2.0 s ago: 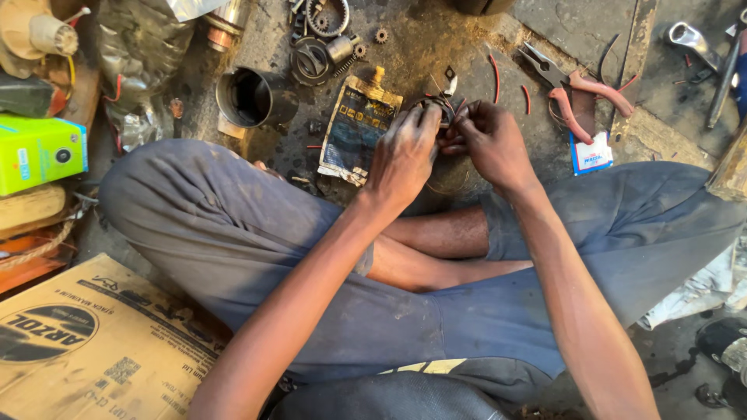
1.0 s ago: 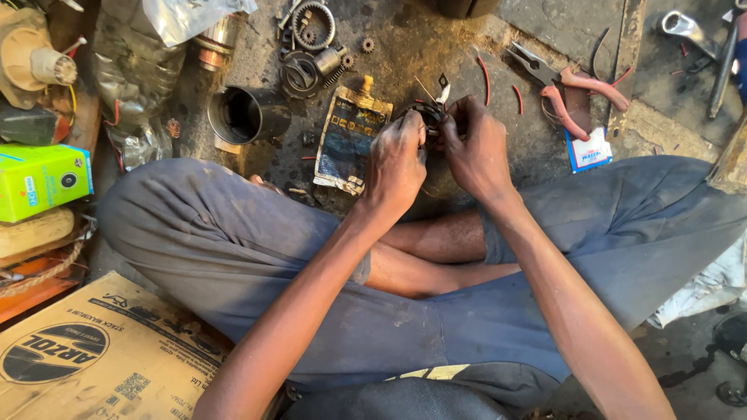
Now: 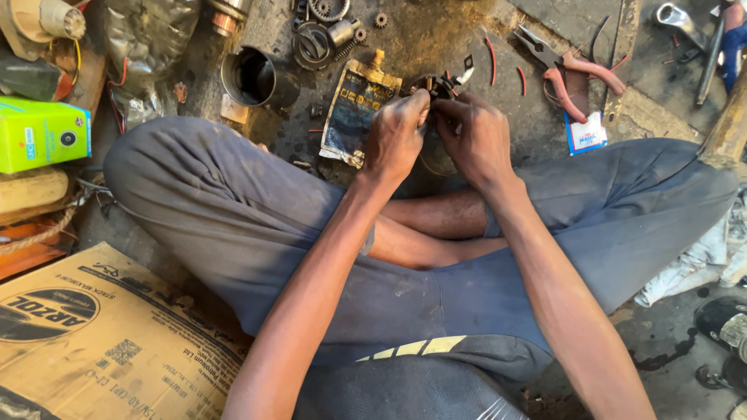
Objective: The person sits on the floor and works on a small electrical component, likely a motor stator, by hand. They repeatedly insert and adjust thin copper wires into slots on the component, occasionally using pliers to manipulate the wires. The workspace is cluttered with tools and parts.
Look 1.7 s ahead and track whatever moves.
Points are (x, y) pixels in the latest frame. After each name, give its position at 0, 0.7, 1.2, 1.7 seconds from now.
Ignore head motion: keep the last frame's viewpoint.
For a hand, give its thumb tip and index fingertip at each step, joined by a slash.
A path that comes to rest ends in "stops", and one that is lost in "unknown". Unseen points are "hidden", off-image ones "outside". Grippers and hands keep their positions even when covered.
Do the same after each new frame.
left hand: (419, 114)/(419, 110) (411, 119)/(417, 113) (423, 118)/(412, 87) (419, 119)/(419, 102)

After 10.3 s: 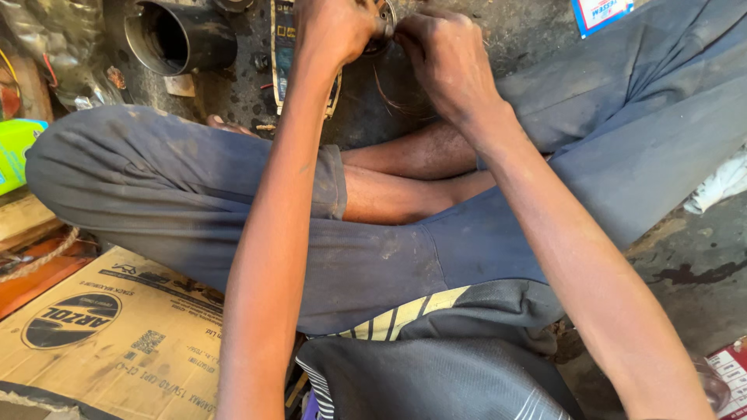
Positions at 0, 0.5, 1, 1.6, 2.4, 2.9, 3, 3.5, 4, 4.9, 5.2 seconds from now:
round motor brush holder: hidden (369, 24) (362, 33) (360, 37) (361, 33) (362, 26) stops
thin copper wire strand: (381, 84) (372, 84) (372, 90) (366, 97) (367, 91) (370, 84) (370, 89) (371, 86) (369, 82) (367, 85) (368, 89)
right hand: (404, 35)/(401, 29) (411, 33)/(408, 62) (392, 75)/(399, 31) (390, 67)/(382, 83) (393, 66)/(386, 52) (403, 39)/(395, 61) (424, 42)/(419, 49) (390, 51)/(389, 36) (406, 23)/(393, 58) (388, 30)/(380, 46) (434, 23)/(420, 42)

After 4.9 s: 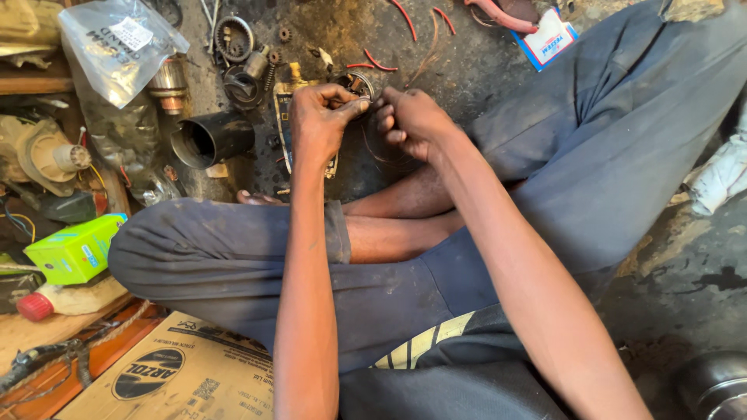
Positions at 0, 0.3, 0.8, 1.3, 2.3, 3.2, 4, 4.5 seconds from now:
right hand: (376, 89)/(370, 104) (411, 77)/(404, 94) (378, 110)/(373, 97) (382, 85)/(378, 103) (387, 120)/(370, 105) (380, 116)/(368, 105) (375, 106)/(377, 111) (407, 109)/(405, 84)

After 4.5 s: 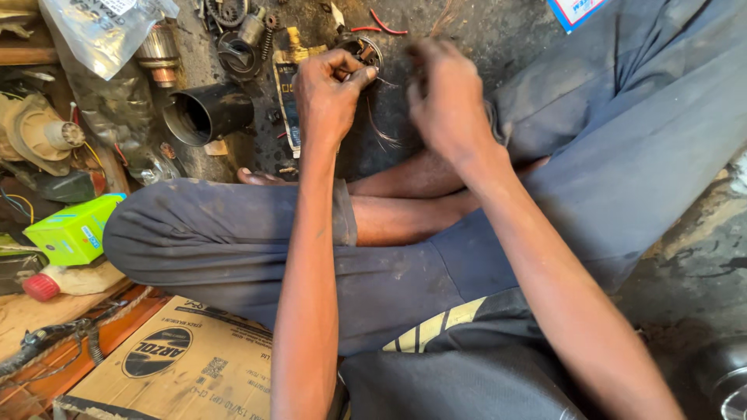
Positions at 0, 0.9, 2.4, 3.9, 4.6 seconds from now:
thin copper wire strand: (372, 117) (373, 115) (375, 115) (377, 123) (387, 87)
right hand: (415, 80)/(413, 52) (387, 77)/(379, 88) (424, 70)/(416, 75) (392, 76)/(384, 87) (389, 84)/(387, 85)

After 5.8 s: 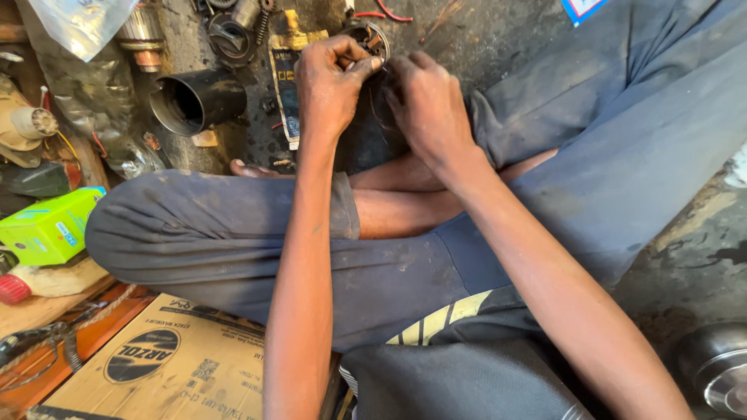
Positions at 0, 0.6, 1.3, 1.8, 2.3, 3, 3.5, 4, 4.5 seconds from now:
round motor brush holder: (366, 44) (373, 39) (379, 34) stops
thin copper wire strand: (375, 103) (376, 105) (386, 104) (387, 72) (383, 98) stops
left hand: (378, 61)/(366, 63) (384, 56)/(372, 58) (395, 45)/(381, 46) (394, 40)/(378, 39) (395, 40)/(379, 39) (397, 42)/(381, 41) stops
right hand: (391, 86)/(389, 58) (404, 56)/(393, 57) (394, 44)/(391, 52) (398, 73)/(396, 46) (398, 34)/(388, 42) (391, 52)/(386, 46) (403, 76)/(409, 53) (395, 43)/(379, 54) (392, 73)/(393, 60)

